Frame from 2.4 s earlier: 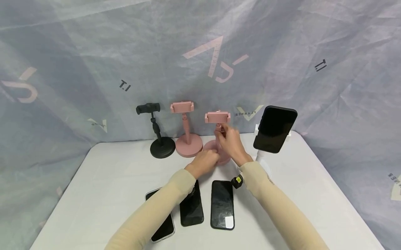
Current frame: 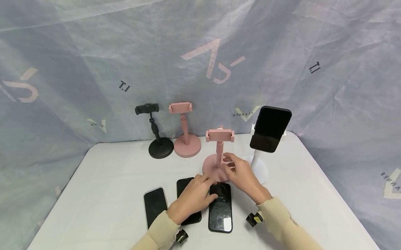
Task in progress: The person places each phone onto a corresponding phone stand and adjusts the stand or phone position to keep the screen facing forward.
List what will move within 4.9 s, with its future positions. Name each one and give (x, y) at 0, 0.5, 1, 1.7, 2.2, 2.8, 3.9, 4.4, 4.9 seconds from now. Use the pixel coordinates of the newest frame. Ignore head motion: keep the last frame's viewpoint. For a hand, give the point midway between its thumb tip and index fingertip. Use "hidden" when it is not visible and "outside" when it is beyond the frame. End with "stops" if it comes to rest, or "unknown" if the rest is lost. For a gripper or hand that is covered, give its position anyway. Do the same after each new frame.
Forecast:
black smartphone: (221, 207) (221, 207) (221, 207) (220, 204) (225, 185) (217, 146) (221, 132) (225, 133) (226, 131)
left hand: (217, 190) (220, 212) (219, 212) (215, 211) (225, 193) (220, 160) (217, 149) (220, 151) (210, 142)
right hand: (223, 159) (227, 182) (226, 185) (224, 181) (230, 161) (225, 148) (223, 145) (227, 143) (229, 141)

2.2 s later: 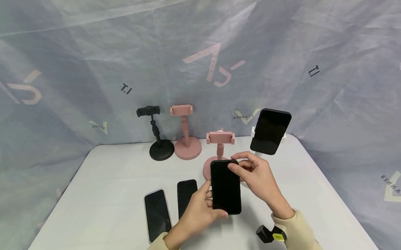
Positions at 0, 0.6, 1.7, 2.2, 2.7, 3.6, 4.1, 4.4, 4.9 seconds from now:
black smartphone: (226, 187) (218, 148) (221, 134) (225, 135) (227, 133) (223, 135) stops
left hand: (225, 195) (221, 162) (218, 151) (221, 153) (211, 144) (212, 138) (214, 135) stops
right hand: (231, 163) (225, 150) (224, 147) (228, 145) (229, 143) (227, 147) (232, 145) stops

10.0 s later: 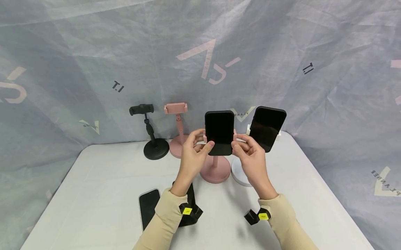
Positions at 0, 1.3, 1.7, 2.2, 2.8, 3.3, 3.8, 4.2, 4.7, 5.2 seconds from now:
pink phone stand: (180, 131) (180, 131) (180, 131) (180, 130) (181, 131) (180, 137) (179, 144) (178, 147) (177, 150) (178, 152)
left hand: (211, 136) (184, 156) (181, 140) (180, 121) (179, 121) (178, 127) (176, 133) (176, 137) (176, 142) (176, 144)
right hand: (234, 141) (190, 167) (184, 161) (184, 159) (184, 156) (183, 161) (182, 169) (183, 173) (184, 177) (185, 178)

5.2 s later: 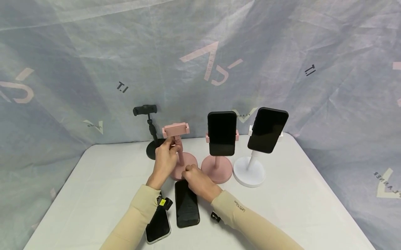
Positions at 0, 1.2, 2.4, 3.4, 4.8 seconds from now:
black smartphone: (187, 203) (187, 203) (187, 212) (188, 211) (193, 184)
left hand: (179, 144) (182, 149) (180, 188) (183, 186) (184, 161)
right hand: (187, 178) (191, 185) (191, 223) (196, 236) (200, 198)

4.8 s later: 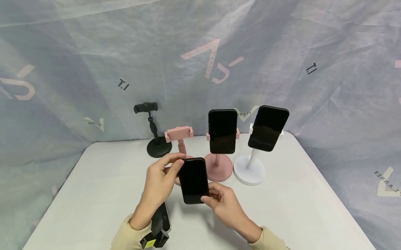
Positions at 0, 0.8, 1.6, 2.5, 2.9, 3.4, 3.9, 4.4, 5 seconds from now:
pink phone stand: (182, 151) (182, 151) (182, 151) (182, 151) (182, 151) (182, 151) (183, 161) (183, 164) (181, 166)
black smartphone: (194, 181) (200, 147) (190, 144) (189, 136) (185, 135) (181, 134) (179, 132) (174, 133) (172, 136)
left hand: (185, 159) (195, 160) (185, 153) (170, 144) (171, 135) (173, 134) (174, 134) (169, 135) (167, 135)
right hand: (201, 196) (206, 164) (195, 154) (192, 147) (190, 146) (187, 145) (188, 136) (187, 136) (185, 139)

